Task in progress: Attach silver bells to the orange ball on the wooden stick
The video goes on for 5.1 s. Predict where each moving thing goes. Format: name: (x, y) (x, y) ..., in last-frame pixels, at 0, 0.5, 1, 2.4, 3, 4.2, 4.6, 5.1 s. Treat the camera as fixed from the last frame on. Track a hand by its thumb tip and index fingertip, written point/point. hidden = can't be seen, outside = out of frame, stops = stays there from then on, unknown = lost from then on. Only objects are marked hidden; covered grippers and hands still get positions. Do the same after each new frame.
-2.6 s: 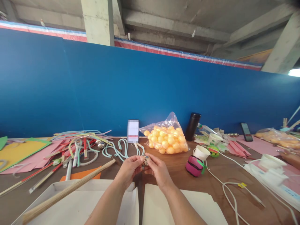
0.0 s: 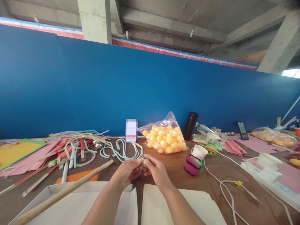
orange ball with silver studs: (143, 162) (144, 162) (145, 163) (145, 163) (144, 162) (145, 162) (144, 161) (154, 156)
left hand: (143, 159)/(143, 164) (143, 159)/(143, 164) (145, 159)/(142, 166) (144, 159)/(140, 165) (142, 157)/(141, 162) (144, 158)/(141, 162) (136, 152)/(135, 157) (129, 154)/(130, 155)
right hand: (146, 159)/(143, 154) (146, 159)/(143, 155) (146, 160)/(142, 156) (146, 160)/(142, 156) (147, 158)/(142, 155) (147, 158)/(142, 157) (148, 156)/(145, 157) (158, 151)/(154, 154)

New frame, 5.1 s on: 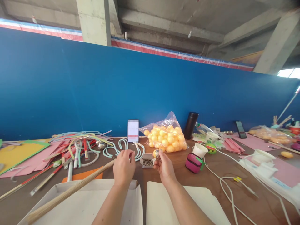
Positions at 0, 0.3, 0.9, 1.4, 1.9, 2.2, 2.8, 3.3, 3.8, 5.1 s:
orange ball with silver studs: (156, 154) (155, 155) (153, 156) (152, 157) (152, 157) (152, 156) (151, 158) stops
hammer with long wooden handle: (78, 186) (78, 186) (111, 178) (116, 176) stops
left hand: (132, 153)/(133, 154) (112, 161)/(113, 163) (132, 154)/(132, 149) (137, 154)/(136, 148) (140, 157)/(139, 160) (140, 153)/(137, 155) (144, 157)/(141, 158) (141, 155)/(139, 152) (143, 157)/(141, 157) (144, 158)/(143, 158)
right hand: (160, 150)/(157, 153) (159, 150)/(155, 154) (156, 151)/(153, 155) (156, 152)/(151, 156) (155, 151)/(151, 155) (155, 152)/(151, 154) (154, 152)/(151, 157) stops

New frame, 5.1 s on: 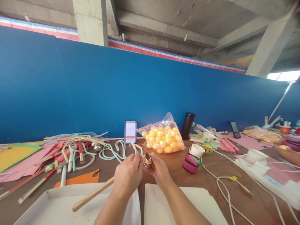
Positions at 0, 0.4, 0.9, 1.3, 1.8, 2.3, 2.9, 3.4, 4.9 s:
orange ball with silver studs: (149, 160) (149, 159) (148, 159) (148, 160) (148, 158) (152, 155) (153, 155) (152, 156) (151, 157)
hammer with long wooden handle: (113, 180) (113, 180) (112, 180) (112, 183) (94, 191) (93, 191) (95, 187) stops
left hand: (141, 160)/(141, 160) (140, 158)/(139, 155) (140, 159)/(139, 158) (140, 159)/(139, 160) (118, 159)/(120, 163) (118, 160)/(118, 161) (143, 163)/(141, 167) (142, 164)/(142, 167) (144, 163)/(144, 167)
right hand: (153, 153)/(147, 158) (153, 153)/(149, 155) (153, 153)/(149, 158) (152, 154)/(148, 158) (151, 155)/(148, 153) (155, 152)/(152, 152) (156, 151)/(153, 152) (154, 151)/(151, 154) (153, 151)/(150, 156)

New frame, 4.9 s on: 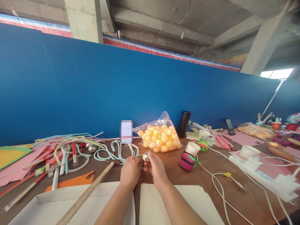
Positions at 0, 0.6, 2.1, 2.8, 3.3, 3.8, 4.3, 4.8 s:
orange ball with silver studs: (146, 157) (147, 157) (145, 158) (143, 157) (142, 159) stops
left hand: (140, 163)/(140, 167) (139, 158)/(138, 162) (143, 161)/(140, 164) (140, 159)/(141, 160) (140, 160)/(140, 160) (140, 161)/(139, 160) (140, 161)/(139, 162) (141, 161)/(139, 163)
right hand: (149, 151)/(146, 155) (149, 151)/(147, 155) (149, 152)/(145, 156) (146, 154)/(143, 151) (144, 155)/(141, 154) (143, 156)/(140, 155) stops

